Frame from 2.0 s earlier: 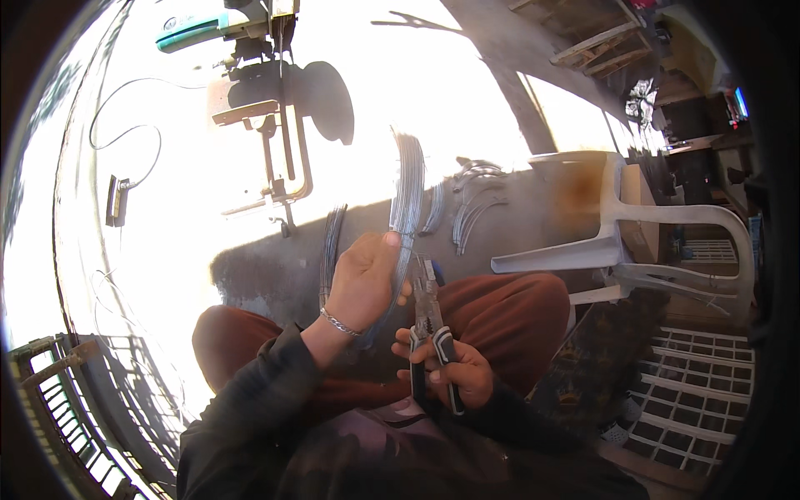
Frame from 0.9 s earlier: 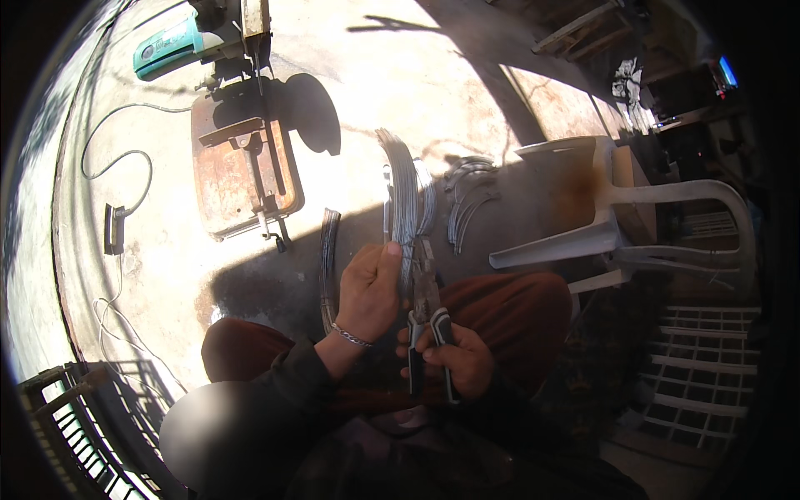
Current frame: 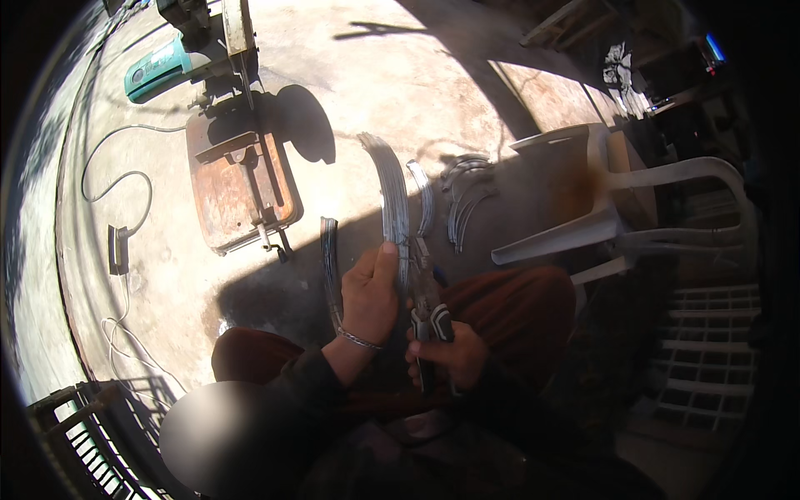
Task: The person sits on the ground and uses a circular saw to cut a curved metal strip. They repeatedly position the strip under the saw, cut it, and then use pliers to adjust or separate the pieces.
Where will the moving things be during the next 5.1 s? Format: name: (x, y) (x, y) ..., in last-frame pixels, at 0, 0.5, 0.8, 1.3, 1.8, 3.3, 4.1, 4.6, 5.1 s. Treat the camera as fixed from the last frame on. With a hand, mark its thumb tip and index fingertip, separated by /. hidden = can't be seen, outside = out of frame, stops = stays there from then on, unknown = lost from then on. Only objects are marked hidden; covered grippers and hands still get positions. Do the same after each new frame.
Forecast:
long curved bundle of metal wires: (396, 232) (392, 219) (383, 215) (388, 223) (347, 212) (445, 236) (457, 218) (463, 235) (465, 246)
pliers with black and white handles: (428, 306) (442, 294) (451, 293) (487, 220) (509, 208) (510, 224) (517, 199) (531, 240) (532, 286)
left hand: (386, 245)/(403, 260) (378, 228)/(399, 247) (368, 226)/(390, 247) (377, 226)/(399, 249) (345, 193)/(355, 222) (437, 247)/(450, 257) (451, 231)/(460, 236) (458, 252)/(466, 251) (458, 261)/(462, 265)
right hand: (411, 346)/(412, 338) (429, 334)/(422, 321) (447, 331)/(440, 306) (500, 227)/(508, 192) (512, 234)/(492, 213) (539, 221)/(539, 216) (552, 197)/(551, 187) (576, 241)/(573, 243) (576, 296)/(560, 305)

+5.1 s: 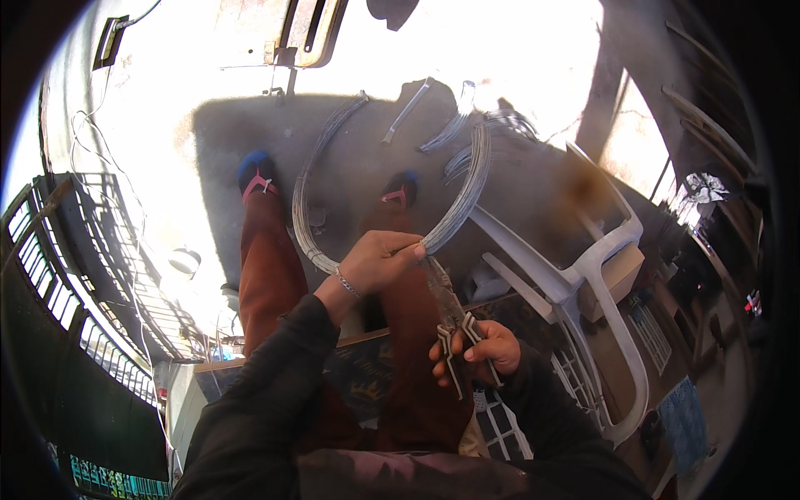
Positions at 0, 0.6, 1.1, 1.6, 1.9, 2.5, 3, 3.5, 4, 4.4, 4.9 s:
long curved bundle of metal wires: (440, 236) (466, 175) (468, 175) (459, 197) (446, 201) (393, 186) (400, 62) (416, 23) (417, 69) (415, 70) (422, 76)
pliers with black and white handles: (454, 319) (520, 243) (518, 239) (502, 258) (494, 269) (462, 253) (430, 210) hidden hidden hidden hidden
left hand: (423, 249)/(426, 243) (455, 177)/(453, 206) (457, 180)/(452, 209) (445, 205)/(437, 226) (430, 209)/(423, 226) (354, 226)/(356, 189) (350, 73)/(347, 46) (365, 27)/(367, 0) (397, 98)/(414, 49) (394, 101)/(408, 55) (404, 101)/(411, 66)
right hand: (470, 356)/(456, 350) (539, 273)/(542, 254) (533, 270)/(539, 265) (525, 303)/(523, 297) (510, 310)/(498, 308) (475, 304)/(465, 292) (409, 226)/(420, 225) (377, 196)/(394, 196) (428, 85)/(466, 67) (433, 58)/(452, 80) (442, 65)/(455, 85)

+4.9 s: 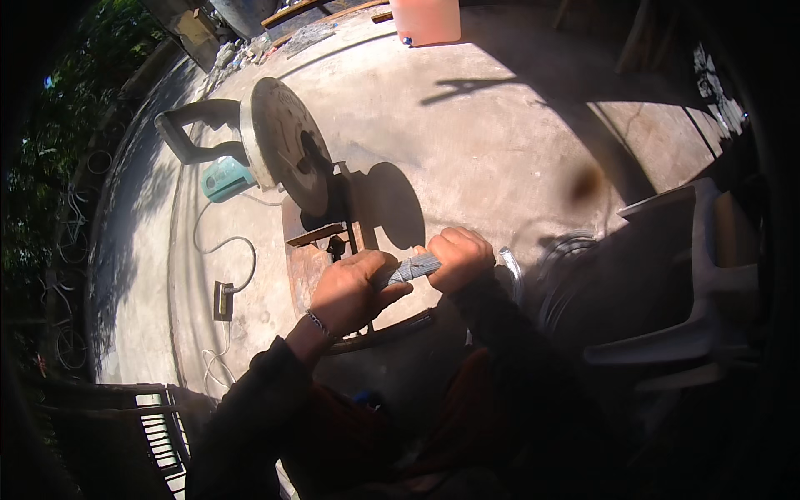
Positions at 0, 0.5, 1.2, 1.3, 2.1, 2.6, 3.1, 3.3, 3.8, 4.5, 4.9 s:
long curved bundle of metal wires: (410, 267) (392, 266) (380, 276) (375, 275) (315, 238) (323, 234) (328, 233) (329, 235) (331, 239) (318, 245) (313, 246)
left hand: (406, 292)/(392, 265) (381, 294)/(372, 254) (336, 346)/(327, 333) (322, 347)/(316, 335) (268, 297)/(268, 302) (281, 289)/(282, 294) (285, 291)/(285, 295) (287, 290)/(286, 298) (290, 291)/(287, 297) (279, 317)/(270, 318) (258, 324)/(247, 317)
right hand: (423, 250)/(441, 257) (412, 246)/(431, 251) (431, 248)/(452, 249) (440, 250)/(462, 250) (381, 254)/(388, 249) (387, 238)/(403, 237) (386, 240)/(407, 236) (388, 239)/(406, 235) (391, 244)/(402, 241) (384, 244)/(393, 243) (385, 243)/(398, 239)

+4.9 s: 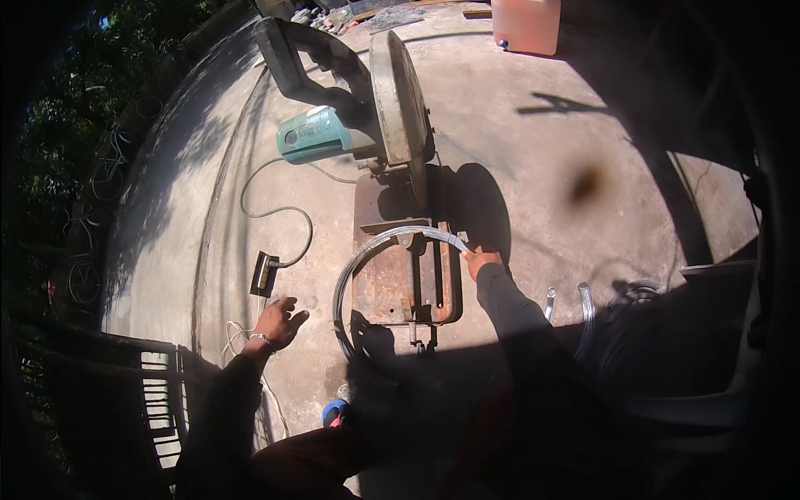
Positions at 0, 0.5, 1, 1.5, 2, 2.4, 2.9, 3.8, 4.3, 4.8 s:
long curved bundle of metal wires: (380, 237) (395, 239) (393, 235) (389, 239) (390, 237) (397, 232) (407, 236) (406, 240) (396, 247) (396, 242)
left hand: (309, 315)/(295, 303) (354, 311)/(346, 308) (353, 307)/(341, 303) (351, 309)/(338, 310) (353, 308)/(340, 308) (337, 281)/(336, 288) (363, 270)/(360, 262) (351, 289)/(346, 271) (355, 294)/(349, 292) (351, 290)/(346, 285)
right hand: (462, 251)/(475, 249) (478, 251)/(490, 256) (472, 251)/(481, 256) (466, 249)/(473, 246) (472, 249)/(487, 250) (552, 225)/(552, 236) (521, 269)/(524, 265) (482, 266)/(495, 252) (476, 257)/(483, 257) (476, 259)/(487, 257)

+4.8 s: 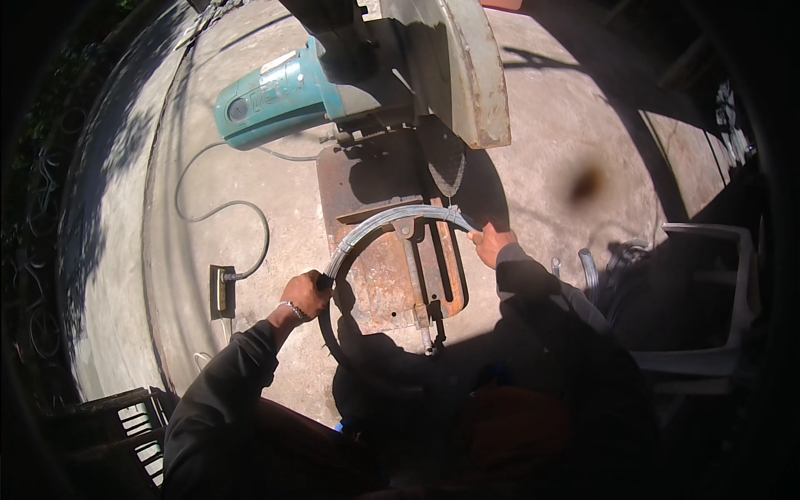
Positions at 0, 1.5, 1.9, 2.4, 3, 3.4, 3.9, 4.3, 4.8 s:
long curved bundle of metal wires: (371, 224) (389, 221) (386, 220) (420, 306) (424, 313) (419, 311) (415, 310) (418, 308) (420, 302)
left hand: (329, 291)/(320, 285) (343, 280)/(331, 266) (328, 288)/(314, 272) (403, 362)/(386, 280) (422, 347)/(405, 316) (409, 341)/(394, 314) (403, 338)/(391, 314) (407, 340)/(393, 313) (411, 332)/(406, 301)
right hand: (471, 234)/(481, 230) (472, 245)/(480, 233) (481, 243)/(487, 231) (465, 325)/(474, 309) (454, 332)/(461, 316) (447, 329)/(457, 311) (446, 328)/(454, 309) stops

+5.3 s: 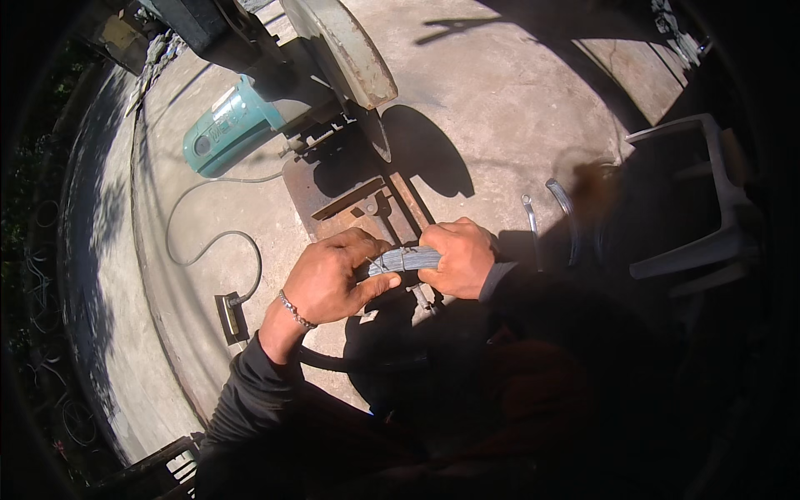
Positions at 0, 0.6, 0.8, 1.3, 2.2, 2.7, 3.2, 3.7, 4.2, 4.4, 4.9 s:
long curved bundle of metal wires: (398, 260) (398, 261) (398, 260) (403, 261) (406, 260) (402, 255) (400, 250) (396, 237) (390, 240) (390, 240) (388, 249)
left hand: (394, 281)/(380, 254) (387, 286)/(372, 263) (392, 281)/(382, 253) (382, 285)/(373, 262) (387, 281)/(376, 262) (395, 275)/(384, 254) (397, 268)/(381, 252) (375, 256)/(362, 246) (381, 258)/(366, 248) (382, 259)/(367, 249) (388, 274)/(375, 250)
right hand: (425, 269)/(427, 252) (426, 268)/(427, 250) (427, 267)/(428, 250) (427, 268)/(431, 249) (428, 266)/(433, 246) (428, 262)/(432, 243) (426, 260)/(432, 236) (473, 224)/(468, 193) (438, 251)/(440, 222) (436, 251)/(440, 225) (415, 253)/(420, 236)

